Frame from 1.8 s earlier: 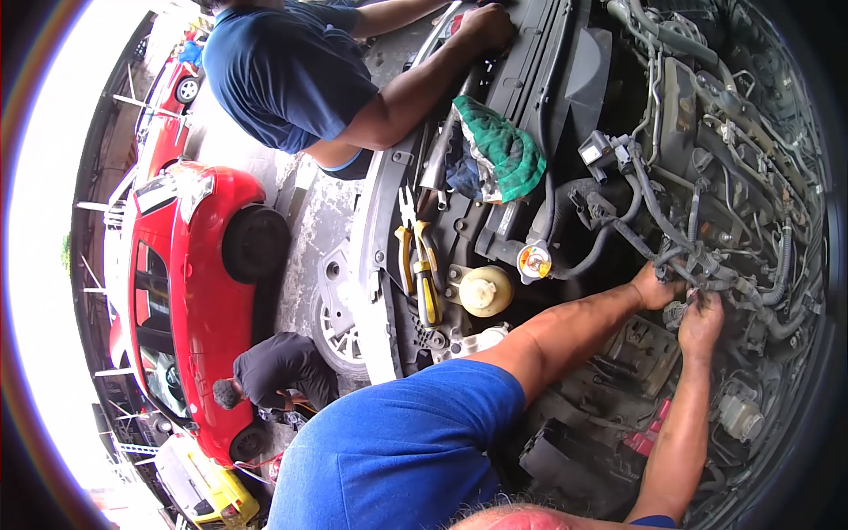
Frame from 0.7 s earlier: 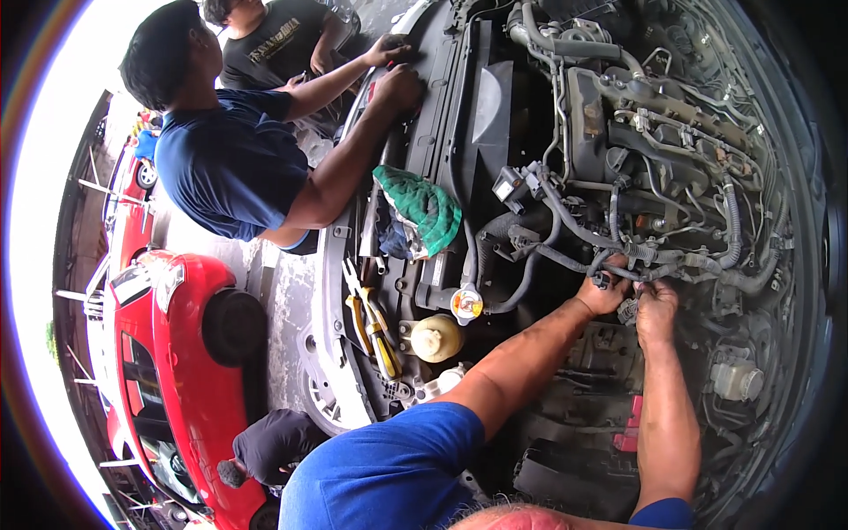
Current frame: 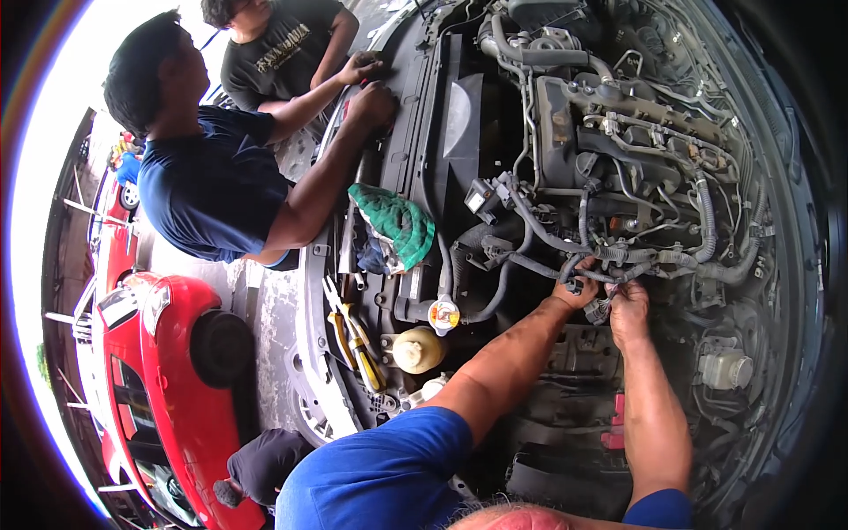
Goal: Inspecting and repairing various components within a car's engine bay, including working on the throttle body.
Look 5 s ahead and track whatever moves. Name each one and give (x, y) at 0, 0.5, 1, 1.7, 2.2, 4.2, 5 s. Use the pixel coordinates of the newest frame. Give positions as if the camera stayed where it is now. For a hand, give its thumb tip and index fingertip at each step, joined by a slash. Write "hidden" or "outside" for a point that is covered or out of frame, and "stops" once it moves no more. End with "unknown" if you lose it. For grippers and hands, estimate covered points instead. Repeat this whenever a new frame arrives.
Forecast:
left hand: (597, 274)/(602, 258) (599, 282)/(593, 273) (598, 279)/(597, 268) (600, 277)/(594, 269) (599, 280)/(592, 256) (563, 253)/(558, 254) (571, 301)/(567, 270)
right hand: (607, 285)/(608, 276) (605, 283)/(601, 275) (601, 284)/(598, 275) (604, 281)/(603, 277) (604, 281)/(602, 274) (582, 275)/(586, 276) (616, 292)/(617, 282)

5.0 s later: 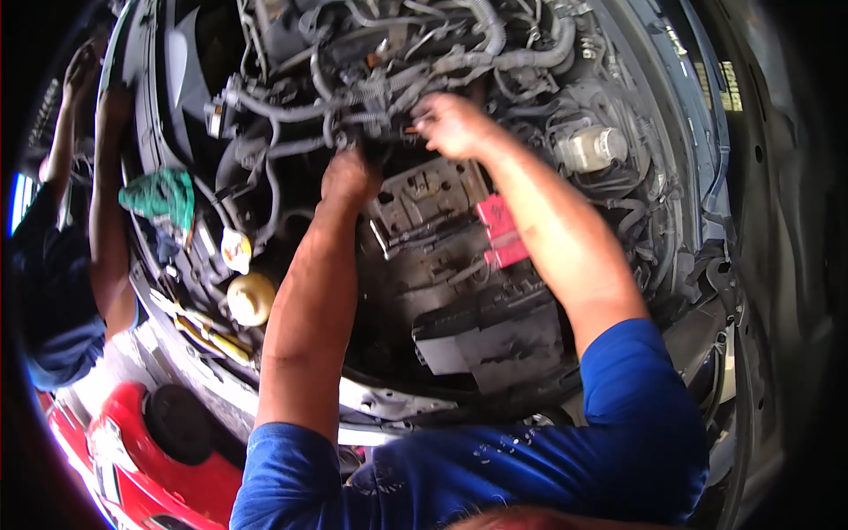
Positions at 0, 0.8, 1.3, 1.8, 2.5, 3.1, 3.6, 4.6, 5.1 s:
chrome socket tool: hidden hidden hidden hidden hidden hidden (422, 154) (380, 98) hidden
left hand: (376, 160)/(357, 133) (403, 157)/(405, 131) (404, 194)/(394, 177) (362, 271)/(356, 246) (408, 228)/(403, 217) (414, 223)/(407, 209) (424, 176)/(409, 145) (381, 137)/(368, 105) (371, 119)/(370, 104)
right hand: (415, 125)/(414, 116) (403, 122)/(408, 121) (404, 108)/(421, 116) (436, 167)/(435, 162) (447, 212)/(446, 203) (445, 197)/(447, 190) (413, 150)/(415, 135) (376, 116)/(378, 91) (379, 102)/(381, 82)

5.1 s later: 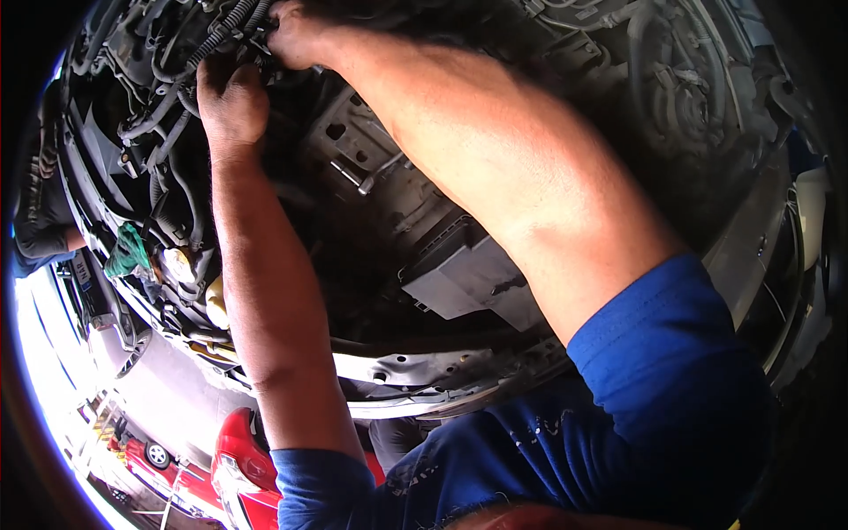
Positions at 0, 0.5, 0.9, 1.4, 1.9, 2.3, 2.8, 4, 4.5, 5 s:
chrome socket tool: hidden hidden hidden (303, 46) (318, 15) (347, 6) (342, 4) (348, 9) (341, 14) (343, 14)
small metal bolt: hidden hidden hidden hidden hidden hidden hidden (125, 302) (163, 371) hidden
left hand: (249, 63)/(246, 51) (253, 66)/(244, 42) (292, 67)/(306, 65) (328, 50)/(337, 56) (138, 280)/(129, 286) (163, 322)/(160, 321) (138, 285)/(126, 269) (134, 310)/(132, 304) (165, 380)/(165, 372) (194, 391)/(192, 380)
right hand: (266, 43)/(265, 25) (267, 35)/(270, 30) (267, 38)/(264, 43) (291, 43)/(299, 42) (305, 19)/(311, 13) outside/(329, 3) (327, 2)/(334, 0) (320, 5)/(327, 2) (314, 3)/(320, 7) (306, 4)/(314, 10)

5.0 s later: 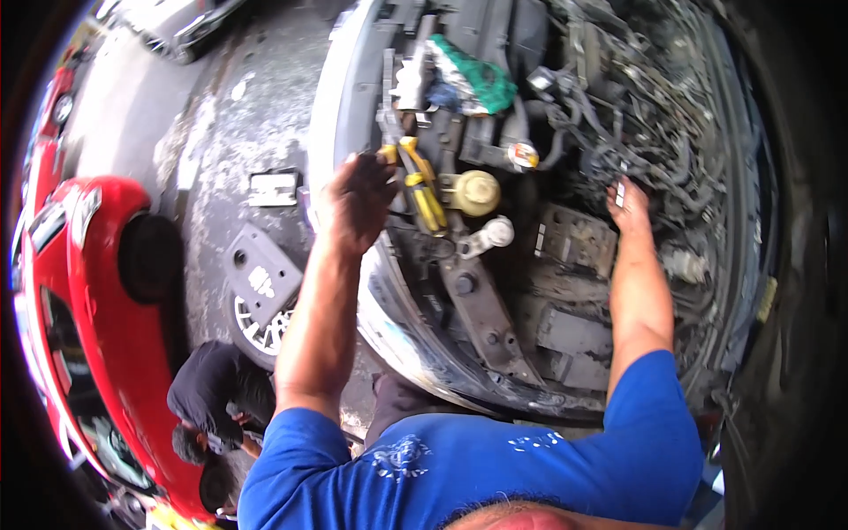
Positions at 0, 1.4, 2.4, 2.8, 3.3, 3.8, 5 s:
chrome socket tool: (620, 195) hidden (520, 463) (496, 470) (524, 464) hidden hidden
small metal bolt: hidden hidden (627, 463) (600, 442) (582, 427) hidden (528, 439)
clear toolbox compartment lid: hidden hidden hidden hidden hidden (526, 434) (513, 447)
left hand: (352, 160)/(368, 157) (421, 202)/(418, 189) (618, 464)/(625, 459) (589, 458)/(588, 457) (583, 429)/(581, 427) (563, 435)/(562, 432) (529, 440)/(529, 438)
right hand: (620, 172)/(618, 177) (640, 313)/(635, 310) (516, 467)/(515, 464) (497, 467)/(492, 467) (530, 461)/(518, 462) (524, 440)/(514, 443) (514, 450)/(513, 450)

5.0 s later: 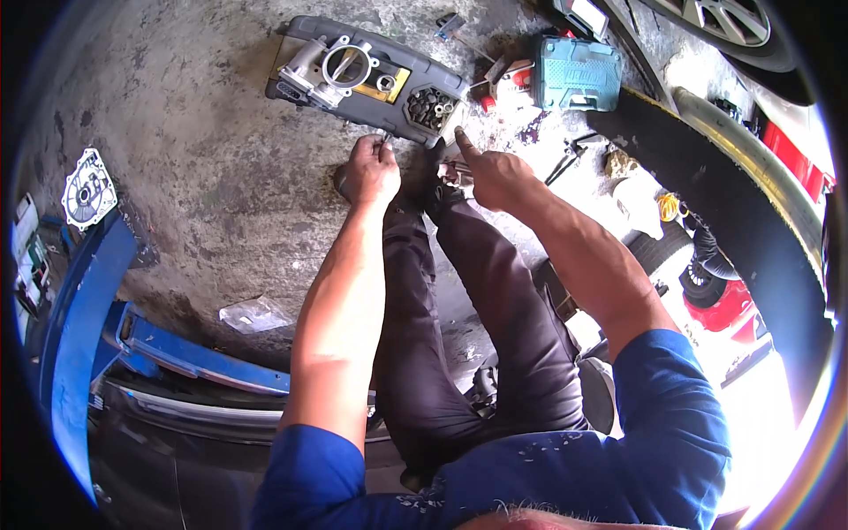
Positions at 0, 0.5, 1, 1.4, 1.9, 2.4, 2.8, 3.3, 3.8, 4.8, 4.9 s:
stained red and white rag: (453, 176) (467, 174) (467, 173) (464, 170) (465, 168) (466, 167) (458, 164) (407, 146) (383, 132) hidden hidden
silver throttle body: (327, 72) (327, 72) (327, 72) (327, 72) (327, 72) (327, 72) (327, 72) (327, 72) (327, 72) (424, 119) (423, 119)
clear toolbox compartment lid: (452, 122) (456, 125) (462, 120) (461, 118) (460, 116) (461, 117) (457, 116) (434, 106) (425, 102) hidden hidden
left hand: (387, 141)/(381, 139) (431, 120)/(422, 115) (442, 105)/(431, 98) (441, 105)/(430, 99) (443, 110)/(433, 107) (441, 113)/(435, 112) (404, 115)/(396, 117) (352, 148)/(346, 156) (302, 140)/(299, 143) (331, 93)/(335, 92) (321, 89)/(327, 87)
right hand: (492, 183)/(464, 131) (497, 186)/(471, 137) (492, 184)/(469, 141) (490, 183)/(465, 139) (490, 182)/(464, 135) (490, 181)/(462, 135) (485, 180)/(457, 135) (436, 153)/(417, 104) (402, 135)/(406, 87) (459, 138)/(452, 85) (459, 139)/(453, 85)

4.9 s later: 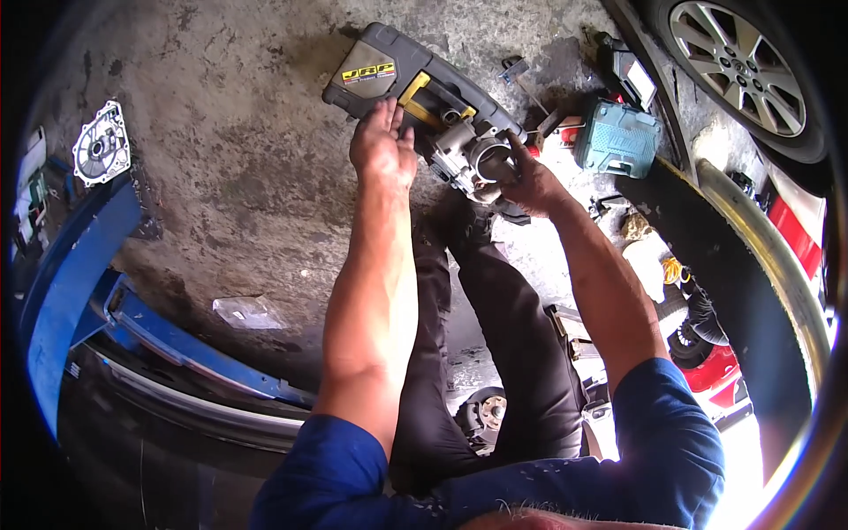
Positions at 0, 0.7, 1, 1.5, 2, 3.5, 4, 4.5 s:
toolbox compartment lid with yellow logo: (368, 70) (336, 57) (332, 55) (332, 55) (332, 55) (332, 55) (369, 66) (343, 48)
left hand: (380, 104)/(384, 103) (343, 91)/(334, 84) (345, 103)/(338, 107) (350, 93)/(346, 93) (360, 64)/(359, 64) (320, 90)/(309, 83) (380, 87)/(344, 64) (351, 80)/(343, 66)

